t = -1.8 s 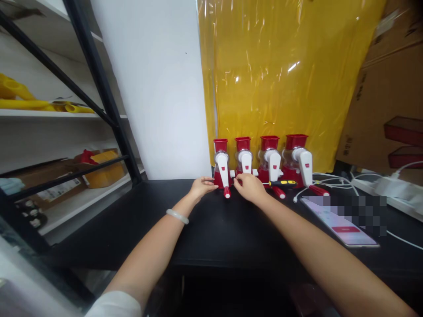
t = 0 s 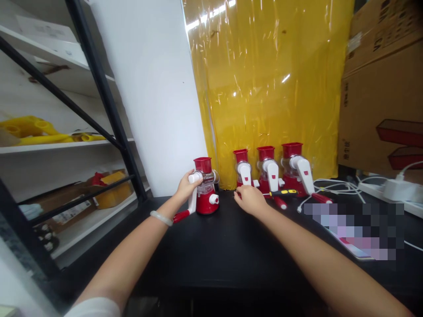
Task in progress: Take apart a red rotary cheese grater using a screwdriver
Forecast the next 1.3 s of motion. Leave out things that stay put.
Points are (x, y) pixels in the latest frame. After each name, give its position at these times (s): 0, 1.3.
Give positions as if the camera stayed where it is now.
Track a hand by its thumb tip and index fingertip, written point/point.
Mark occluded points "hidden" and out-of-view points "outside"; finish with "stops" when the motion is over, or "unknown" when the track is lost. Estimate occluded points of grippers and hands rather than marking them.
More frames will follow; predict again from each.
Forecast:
right hand: (236, 193)/(238, 197) (211, 157)/(212, 151)

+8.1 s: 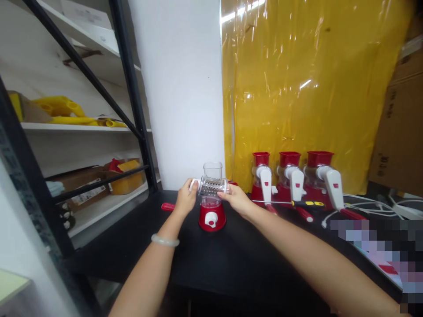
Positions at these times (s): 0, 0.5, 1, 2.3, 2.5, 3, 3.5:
red rotary grater body with clear housing: (212, 200) (214, 199) (228, 174) (220, 197) stops
white crank handle with red grip: (181, 201) (184, 199) (189, 194) (193, 216) (193, 217) (192, 217) (174, 225)
perforated metal grating drum: (213, 187) (212, 185) (230, 161) (221, 184) stops
left hand: (197, 179)/(198, 185) (194, 178)/(198, 188) (180, 172)/(189, 182) (203, 206)/(197, 206) (203, 206)/(197, 207) (204, 203)/(198, 203) (223, 207)/(213, 186)

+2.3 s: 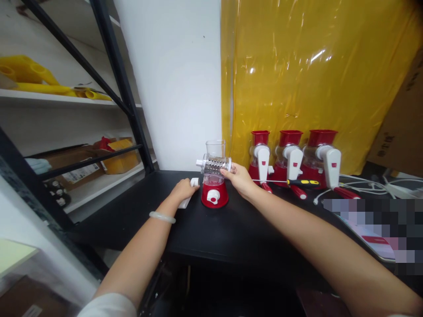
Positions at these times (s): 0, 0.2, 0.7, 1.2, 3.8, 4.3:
white crank handle with red grip: (187, 195) (187, 197) (187, 197) (168, 204) stops
perforated metal grating drum: (215, 165) (216, 166) (219, 164) (218, 163) (241, 174) (240, 171)
left hand: (198, 186)/(192, 187) (199, 187)/(192, 187) (199, 184)/(193, 184) (218, 187)/(208, 167) (214, 178)/(209, 169) (213, 179)/(209, 169)
right hand: (217, 170)/(220, 168) (216, 170)/(219, 167) (216, 168)/(220, 165) (216, 167)/(219, 163) (242, 181)/(236, 175) (240, 178)/(241, 171)

